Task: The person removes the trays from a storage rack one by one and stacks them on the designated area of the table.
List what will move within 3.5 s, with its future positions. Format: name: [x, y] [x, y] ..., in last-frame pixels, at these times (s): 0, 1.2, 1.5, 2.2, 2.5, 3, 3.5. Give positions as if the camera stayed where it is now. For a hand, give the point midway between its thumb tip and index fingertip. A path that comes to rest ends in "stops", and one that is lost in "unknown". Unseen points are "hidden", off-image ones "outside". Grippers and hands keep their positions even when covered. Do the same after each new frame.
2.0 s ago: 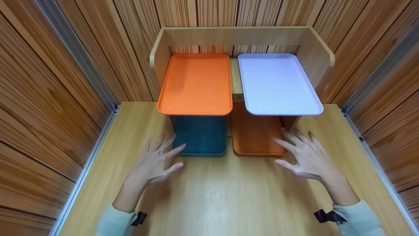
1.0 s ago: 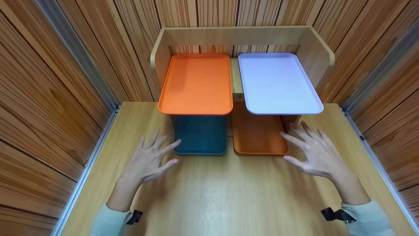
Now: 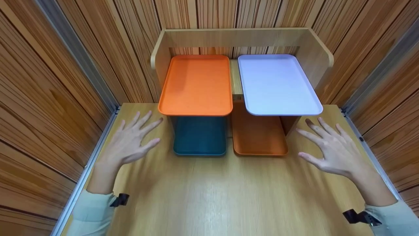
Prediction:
left hand: [164, 129] [141, 76] [146, 67] [158, 58] [162, 60] stops
right hand: [301, 143] [339, 103] [341, 98] [327, 101] [320, 100] [313, 103] [313, 103]

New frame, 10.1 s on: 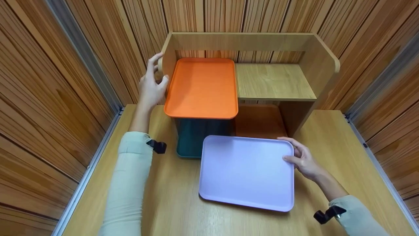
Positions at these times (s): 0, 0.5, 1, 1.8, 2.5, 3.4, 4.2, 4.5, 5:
lavender plastic tray: [247, 172] [245, 177] [243, 181] [239, 191] stops
right hand: [283, 149] [279, 154] [275, 157] [268, 166] [269, 171] [271, 172] [274, 173] [276, 163] [279, 141]

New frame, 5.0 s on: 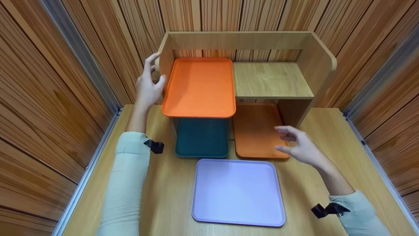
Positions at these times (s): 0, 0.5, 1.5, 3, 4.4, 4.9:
bright orange plastic tray: [201, 86] [201, 86] [201, 86] [201, 86] [210, 91] [219, 94]
right hand: [277, 139] [277, 126] [266, 107] [232, 102] [245, 106] [256, 107]

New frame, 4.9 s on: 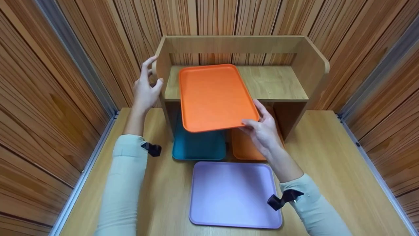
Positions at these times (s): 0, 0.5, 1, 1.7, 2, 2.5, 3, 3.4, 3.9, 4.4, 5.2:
bright orange plastic tray: [215, 96] [221, 95] [228, 95] [235, 97] [239, 98] [243, 101] [249, 104] [254, 104] [258, 108] [260, 118] [259, 132]
right hand: [251, 110] [266, 106] [270, 106] [278, 107] [282, 107] [288, 109] [293, 110] [300, 108] [305, 110] [307, 114] [305, 122]

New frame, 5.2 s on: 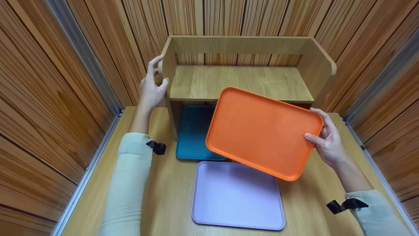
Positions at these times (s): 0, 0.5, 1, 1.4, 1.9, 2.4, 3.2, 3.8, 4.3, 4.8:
bright orange plastic tray: [263, 132] [260, 143] [261, 152] [262, 161] [263, 171] [262, 180] [253, 189] [247, 191] [242, 192] [241, 192]
right hand: [310, 123] [305, 129] [304, 134] [304, 141] [303, 150] [298, 158] [286, 165] [279, 167] [274, 168] [274, 167]

